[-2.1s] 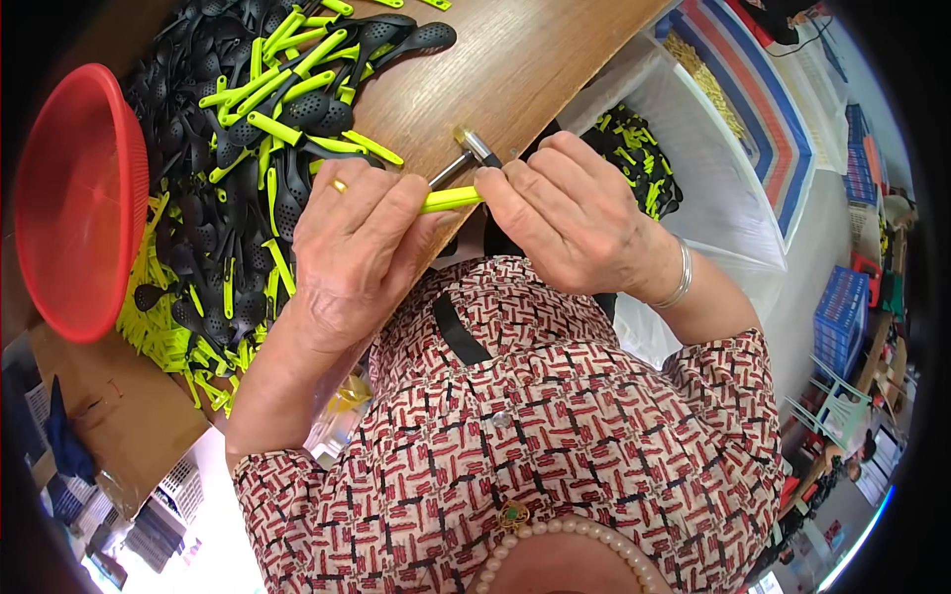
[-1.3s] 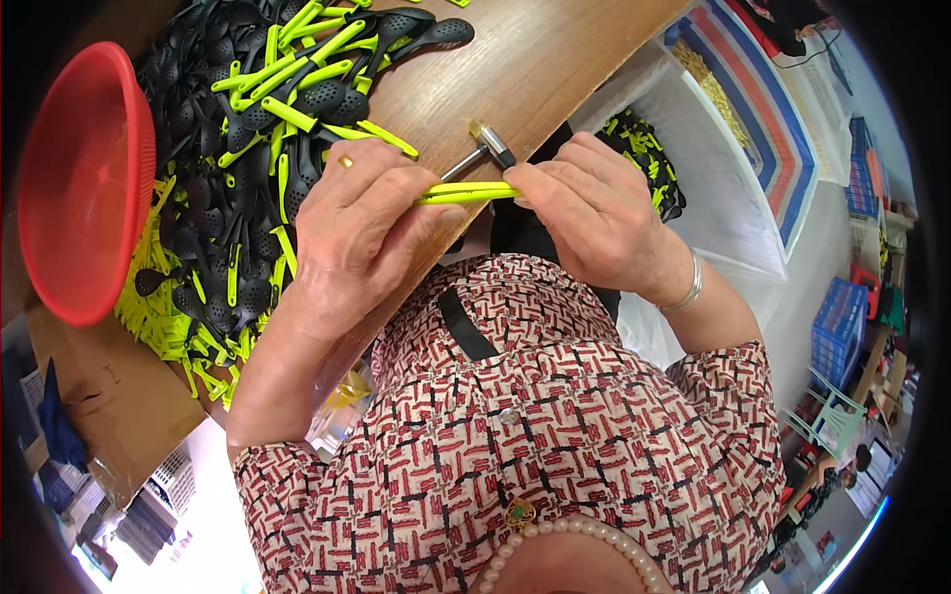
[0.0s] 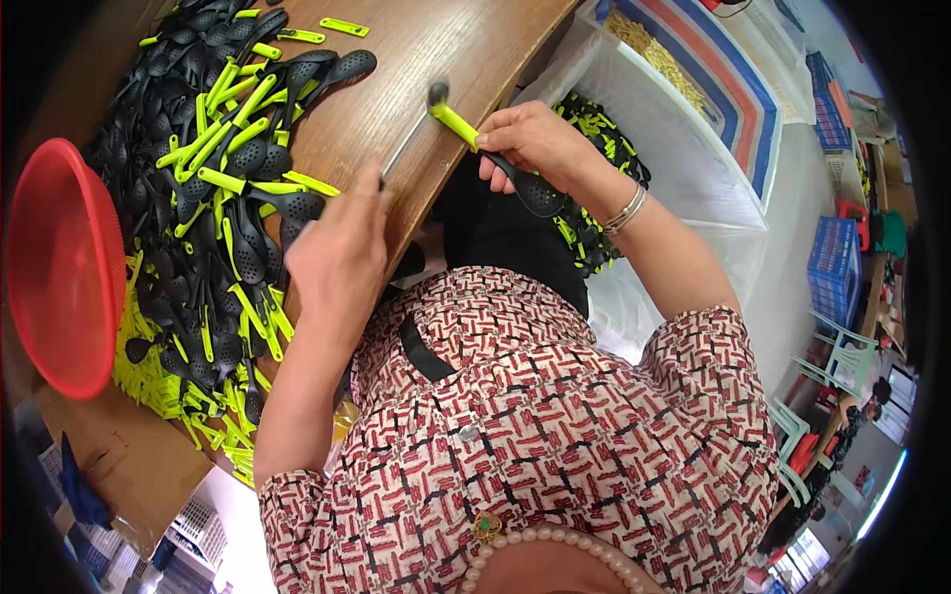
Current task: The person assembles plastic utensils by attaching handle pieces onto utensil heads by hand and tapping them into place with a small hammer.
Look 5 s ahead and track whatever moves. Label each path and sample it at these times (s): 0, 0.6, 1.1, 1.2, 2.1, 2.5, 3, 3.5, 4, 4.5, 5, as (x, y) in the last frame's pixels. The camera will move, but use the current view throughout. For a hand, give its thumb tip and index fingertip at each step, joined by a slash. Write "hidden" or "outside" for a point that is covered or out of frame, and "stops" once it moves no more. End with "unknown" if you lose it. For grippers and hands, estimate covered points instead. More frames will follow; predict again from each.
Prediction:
small hammer with black grip: (386, 169) (392, 161) (352, 162) (355, 169) (350, 174) (341, 177) stops
black slotted spoon with green handle: (490, 151) (494, 148) (504, 137) (504, 137) (505, 163) (460, 201) (426, 245) (421, 260) (423, 255) (425, 271) (426, 273)
green handle cover: (456, 125) (458, 120) (468, 110) (469, 111) (476, 128) (422, 188) (384, 247) (380, 256) (381, 263) (383, 274) (386, 280)
left hand: (378, 200)/(367, 164) (385, 187)/(384, 158) (348, 184)/(340, 160) (347, 192)/(340, 170) (348, 205)/(335, 170) (384, 207)/(373, 180) (370, 255)/(339, 233) (366, 261)/(341, 237) (365, 269)/(342, 250) (370, 301)/(340, 304) (372, 307)/(343, 312)
right hand: (479, 138)/(477, 152) (481, 134)/(477, 146) (495, 122)/(486, 134) (496, 122)/(485, 136) (503, 147)/(487, 165) (459, 211)/(447, 199) (424, 257)/(417, 235) (417, 264)/(409, 260) (420, 266)/(415, 250) (423, 275)/(420, 252) (425, 278)/(422, 256)

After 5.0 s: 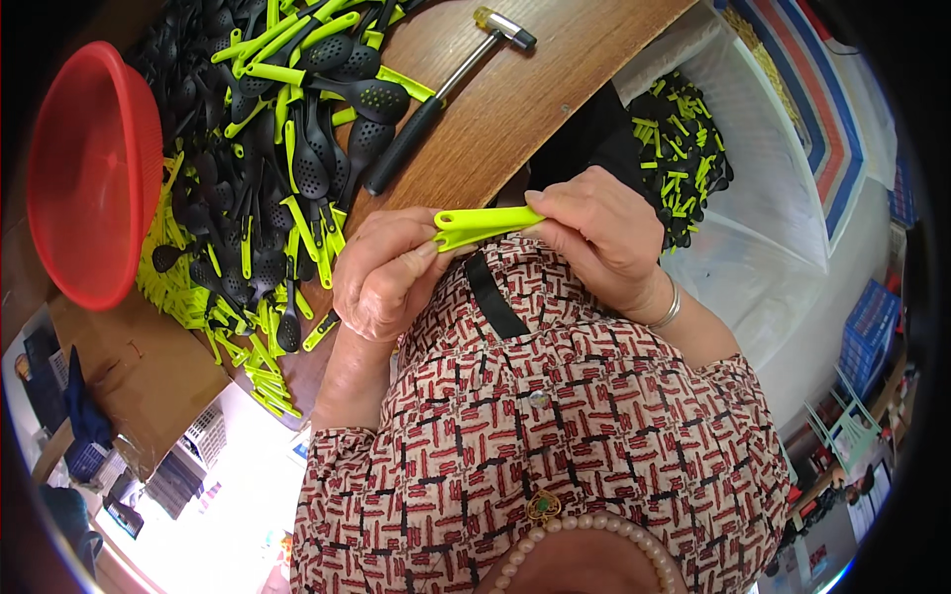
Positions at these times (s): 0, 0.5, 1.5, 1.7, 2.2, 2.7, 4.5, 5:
black slotted spoon with green handle: (535, 221) (534, 225) (521, 228) (516, 230) (513, 227) (510, 233) (454, 271) (468, 287)
green handle cover: (487, 218) (493, 216) (478, 235) (477, 233) (476, 228) (491, 209) (404, 228) (437, 248)
left hand: (461, 243)/(435, 247) (467, 251)/(451, 253) (463, 245)/(443, 239) (464, 242)/(443, 234) (463, 234)/(437, 228) (464, 234)/(432, 218) (382, 230)/(376, 197) (407, 217)/(410, 221)
right hand: (529, 225)/(535, 201) (528, 227)/(521, 205) (517, 228)/(505, 218) (514, 228)/(499, 223) (512, 225)/(497, 223) (531, 212)/(515, 204) (448, 263)/(452, 277) (464, 288)/(465, 291)

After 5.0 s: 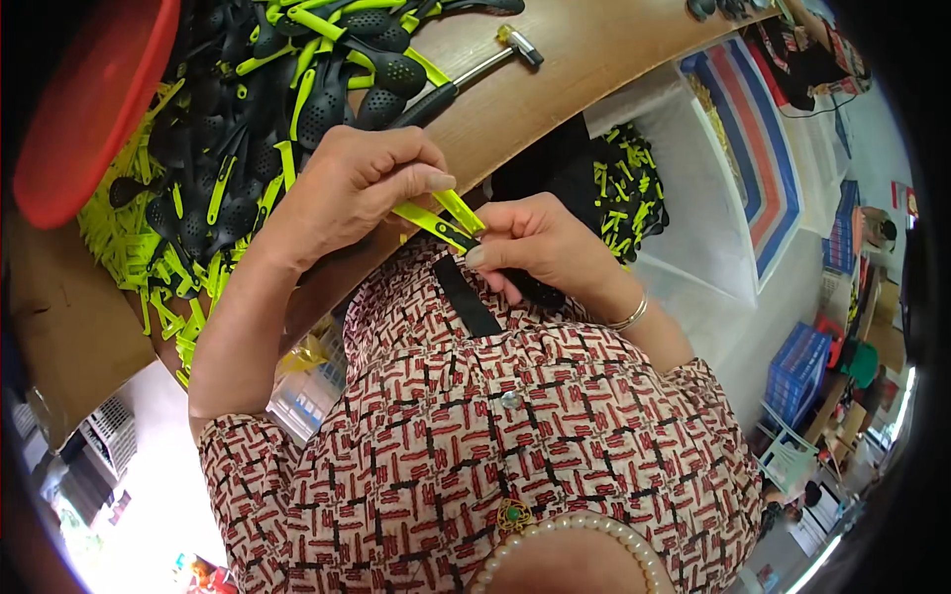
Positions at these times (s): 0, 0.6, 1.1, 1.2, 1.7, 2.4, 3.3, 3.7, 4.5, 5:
black slotted spoon with green handle: (478, 252) (476, 232) (490, 221) (492, 212) (473, 197) (441, 177) (466, 169) (469, 175) (486, 172) (497, 165)
green handle cover: (458, 208) (404, 153) (224, 236) (217, 257) (196, 302) hidden hidden hidden hidden hidden
left hand: (438, 170)/(435, 179) (366, 132)/(380, 134) (188, 259)/(208, 240) (184, 281)/(206, 261) (170, 330)/(186, 307) (192, 354)/(164, 364) (211, 143)/(160, 172) (164, 271)/(136, 261) (204, 327)/(182, 314) (201, 327)/(194, 311)
right hand: (471, 256)/(469, 261) (468, 246)/(456, 231) (479, 227)/(470, 213) (484, 221)/(470, 204) (467, 208)/(452, 192) (438, 194)/(425, 177) (460, 179)/(447, 159) (463, 185)/(448, 164) (482, 182)/(466, 162) (494, 176)/(477, 155)

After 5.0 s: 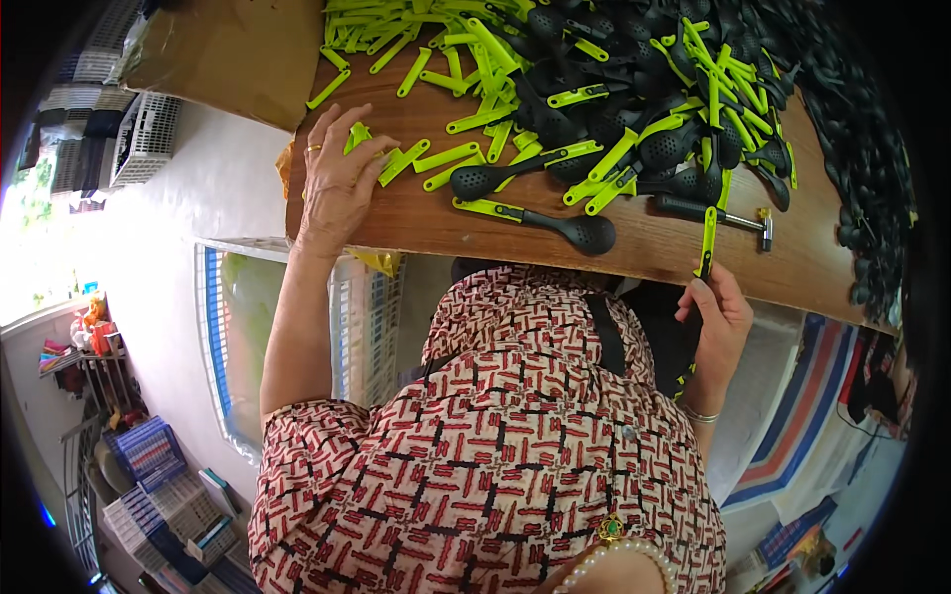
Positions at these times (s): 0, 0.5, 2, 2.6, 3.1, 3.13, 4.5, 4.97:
small hammer with black grip: (721, 217) (721, 217) (721, 217) (721, 217) (721, 217) (721, 217) (721, 217) (732, 195)
black slotted spoon with green handle: (701, 278) (698, 278) (671, 269) (685, 296) (673, 300) (672, 300) (708, 293) (708, 289)
green handle cover: (386, 160) (394, 161) (660, 233) (668, 259) (656, 267) (656, 267) (721, 262) (720, 256)
left hand: (379, 159)/(389, 141) (389, 173)/(395, 152) (657, 227)/(667, 204) (641, 264)/(666, 264) (656, 269)/(672, 242) (660, 267)/(670, 247) (572, 129)/(586, 107) (716, 189)/(712, 179)
right hand: (696, 282)/(694, 260) (693, 282)/(690, 260) (660, 274)/(666, 258) (679, 303)/(702, 289) (656, 302)/(673, 293) (655, 302)/(671, 293) (716, 290)/(712, 286) (713, 282)/(695, 292)

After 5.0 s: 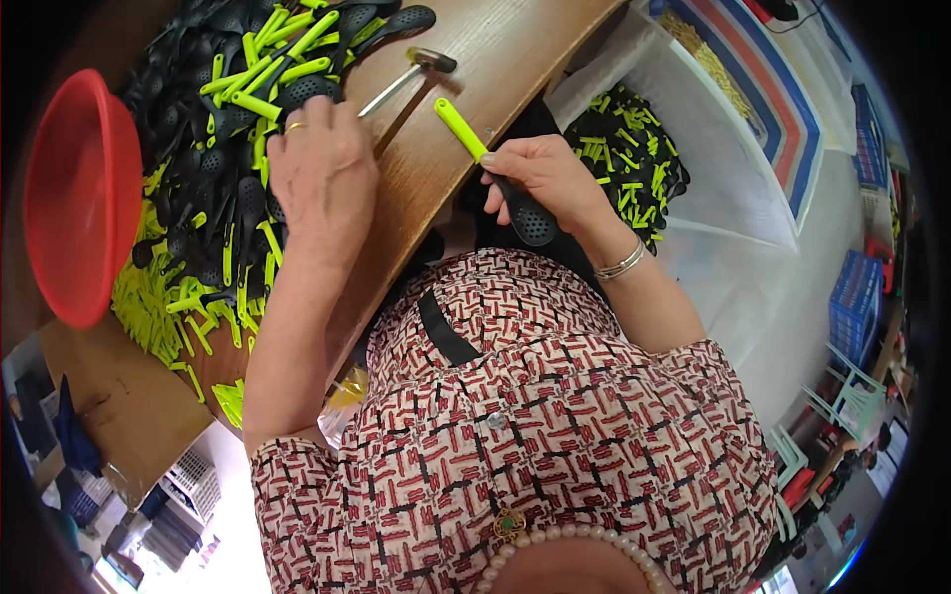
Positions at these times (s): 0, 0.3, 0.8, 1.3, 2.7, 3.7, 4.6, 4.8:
small hammer with black grip: (361, 114) (405, 194) (395, 181) (401, 166) (386, 188) (343, 198) stops
black slotted spoon with green handle: (490, 163) (494, 168) (497, 168) (501, 162) (513, 162) (475, 248) (463, 271) (465, 281)
green handle cover: (461, 129) (467, 135) (472, 136) (473, 128) (474, 138) (441, 237) (431, 273) (430, 281)
left hand: (361, 123)/(346, 126) (389, 206)/(389, 181) (380, 198)/(380, 174) (395, 179)/(392, 160) (380, 200)/(376, 180) (434, 245)/(429, 222) (415, 288)/(403, 273) (416, 295)/(403, 277)
right hand: (484, 155)/(487, 181) (489, 165)/(486, 183) (489, 161)/(489, 181) (494, 155)/(493, 174) (503, 153)/(510, 176) (466, 266)/(460, 240) (470, 279)/(484, 269) (466, 291)/(482, 281)

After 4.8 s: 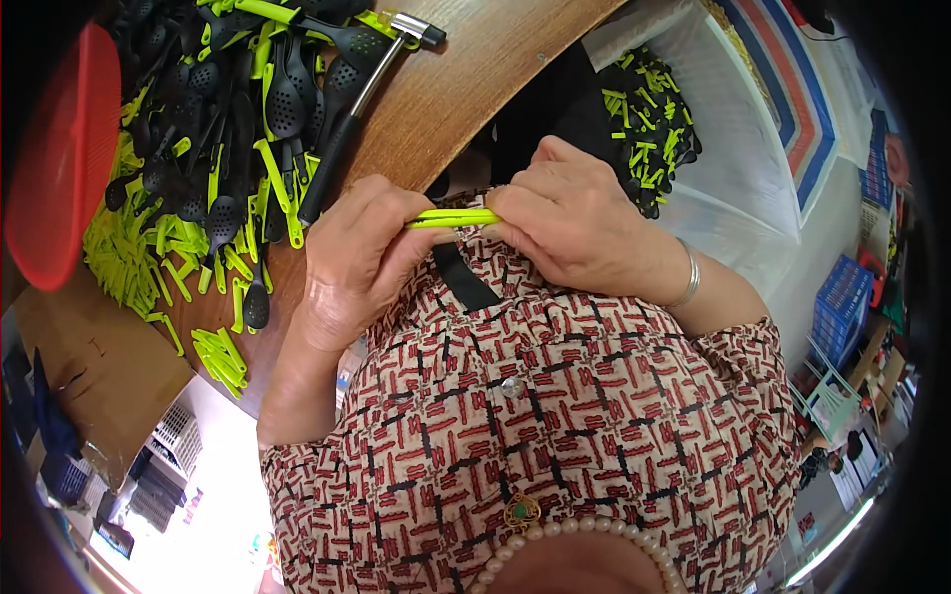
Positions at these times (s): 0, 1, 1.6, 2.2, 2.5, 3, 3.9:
small hammer with black grip: (358, 113) (358, 113) (358, 113) (358, 113) (358, 113) (352, 114) (440, 134)
black slotted spoon with green handle: (496, 217) (505, 230) (502, 233) (508, 170) (564, 147) (570, 127) (572, 127)
green handle cover: (455, 214) (468, 237) (469, 238) (482, 156) (530, 112) (540, 91) (542, 91)
left hand: (437, 229)/(425, 208) (455, 260)/(444, 227) (463, 257)/(448, 229) (486, 152)/(464, 166) (449, 143)/(420, 123) (366, 145)/(338, 114) (434, 148)/(433, 135)
right hand: (496, 228)/(515, 218) (495, 244)/(496, 220) (495, 253)/(496, 225) (497, 172)/(500, 188) (534, 118)/(533, 146) (548, 89)/(542, 113) (549, 84)/(540, 109)

